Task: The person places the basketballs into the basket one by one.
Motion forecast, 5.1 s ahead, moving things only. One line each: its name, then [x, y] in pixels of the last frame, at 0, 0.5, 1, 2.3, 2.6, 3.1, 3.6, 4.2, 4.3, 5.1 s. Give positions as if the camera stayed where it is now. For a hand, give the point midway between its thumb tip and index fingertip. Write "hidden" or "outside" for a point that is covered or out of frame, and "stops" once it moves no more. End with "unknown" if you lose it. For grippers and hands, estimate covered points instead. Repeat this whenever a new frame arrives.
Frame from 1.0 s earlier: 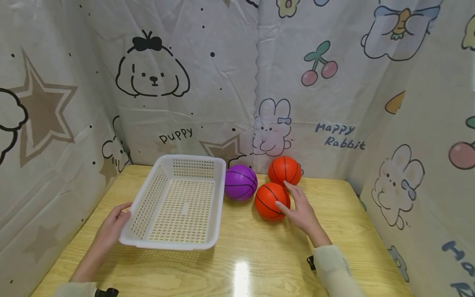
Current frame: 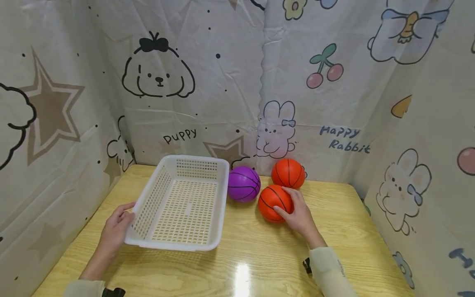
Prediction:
orange mini basketball: [275, 204] [278, 204] [284, 190] [212, 172] [201, 180] [186, 196] [183, 206] [176, 202] stops
right hand: [276, 196] [278, 196] [287, 183] [219, 163] [207, 170] [193, 183] [186, 191] [190, 186] [192, 184] [247, 162]

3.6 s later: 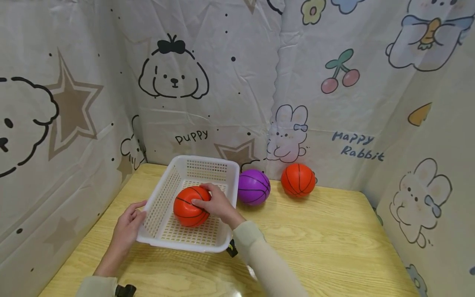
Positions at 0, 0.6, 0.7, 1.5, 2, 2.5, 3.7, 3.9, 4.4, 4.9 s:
purple mini basketball: [253, 187] [253, 187] [253, 187] [253, 187] [253, 187] [254, 187] [259, 170] [252, 165] [228, 162] [215, 166]
right hand: [196, 192] [200, 186] [202, 185] [257, 165] [263, 172] [259, 178] [266, 163] [260, 159] [238, 155] [223, 160]

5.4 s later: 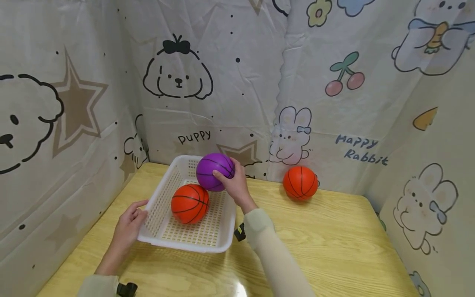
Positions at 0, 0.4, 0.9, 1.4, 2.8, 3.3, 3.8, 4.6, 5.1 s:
right hand: [222, 164] [223, 164] [221, 168] [218, 173] [268, 161] [309, 168] [306, 174] [311, 180] [308, 179]

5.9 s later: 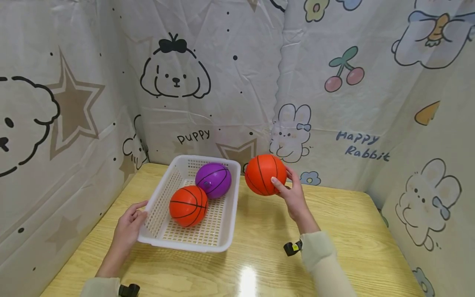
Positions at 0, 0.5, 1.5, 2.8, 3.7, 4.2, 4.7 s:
orange mini basketball: [266, 175] [241, 185] [213, 213] [205, 217] [206, 221] stops
right hand: [277, 171] [254, 178] [224, 201] [218, 212] stops

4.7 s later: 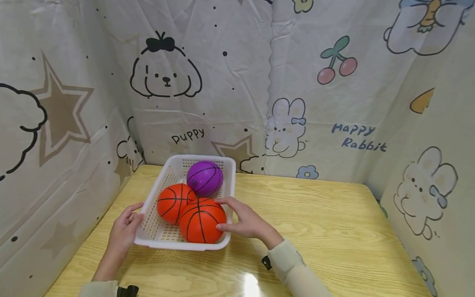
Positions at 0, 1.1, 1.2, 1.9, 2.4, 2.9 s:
left hand: [147, 206] [150, 205] [150, 205] [145, 207] [141, 207] [135, 192]
right hand: [216, 212] [220, 213] [220, 212] [251, 214] [301, 211] [330, 204]

